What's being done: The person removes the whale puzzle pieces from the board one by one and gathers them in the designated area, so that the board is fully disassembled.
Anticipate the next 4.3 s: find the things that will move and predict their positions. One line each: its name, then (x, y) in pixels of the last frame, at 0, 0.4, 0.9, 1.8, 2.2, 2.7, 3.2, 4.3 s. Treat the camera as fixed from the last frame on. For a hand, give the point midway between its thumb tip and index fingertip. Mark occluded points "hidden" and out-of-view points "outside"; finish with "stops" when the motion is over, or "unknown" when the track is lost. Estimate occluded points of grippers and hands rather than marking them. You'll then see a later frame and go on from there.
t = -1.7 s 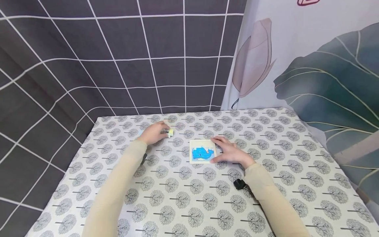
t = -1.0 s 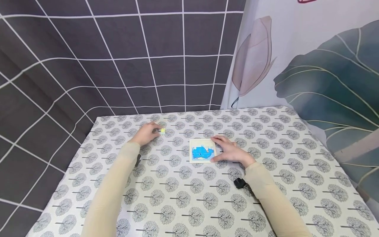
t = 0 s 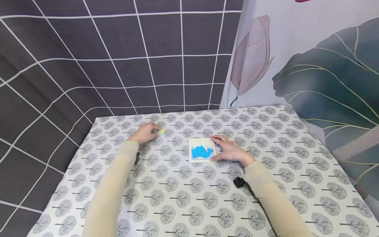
left hand: (162, 132) (165, 132) (184, 137) (198, 150) stops

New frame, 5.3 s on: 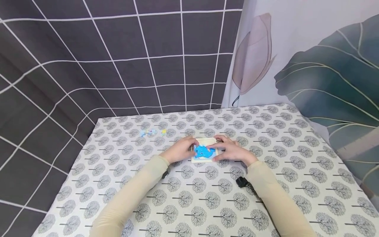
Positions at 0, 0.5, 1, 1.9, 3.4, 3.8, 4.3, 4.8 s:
blue whale head puzzle piece: (198, 149) (198, 148) (197, 146) (159, 135) (141, 140) stops
left hand: (201, 150) (201, 149) (200, 148) (160, 133) (142, 139) (142, 140) (142, 140) (155, 137)

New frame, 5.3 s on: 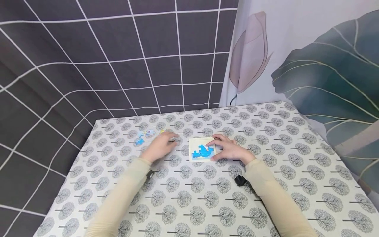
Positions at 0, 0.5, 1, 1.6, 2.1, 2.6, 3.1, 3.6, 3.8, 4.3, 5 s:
left hand: (181, 139) (203, 150) (204, 152) (203, 152) (203, 150) (203, 150) (204, 149) (202, 147) stops

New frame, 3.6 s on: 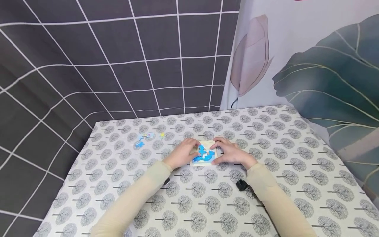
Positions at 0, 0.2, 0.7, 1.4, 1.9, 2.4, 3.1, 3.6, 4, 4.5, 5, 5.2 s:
blue whale body puzzle piece: (202, 150) (201, 150) (201, 148) (201, 148) (196, 146) (164, 141) (148, 144) stops
left hand: (203, 150) (203, 150) (202, 148) (202, 148) (198, 145) (165, 141) (148, 143) (148, 144) (149, 143) (149, 143) (165, 139) (173, 137)

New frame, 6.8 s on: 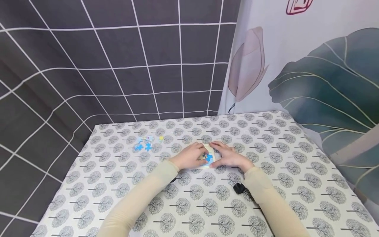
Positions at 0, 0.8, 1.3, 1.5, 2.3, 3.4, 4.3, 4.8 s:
blue and white whale tail puzzle piece: (210, 156) (209, 155) (209, 155) (209, 154) (209, 152) (164, 143) (161, 144) (159, 144)
left hand: (210, 158) (209, 156) (210, 155) (210, 156) (209, 153) (163, 142) (176, 145) (201, 163)

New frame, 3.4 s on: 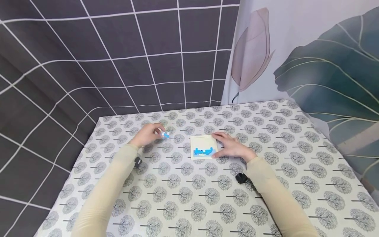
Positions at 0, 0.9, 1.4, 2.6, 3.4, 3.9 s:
left hand: (166, 134) (178, 137) (203, 155) stops

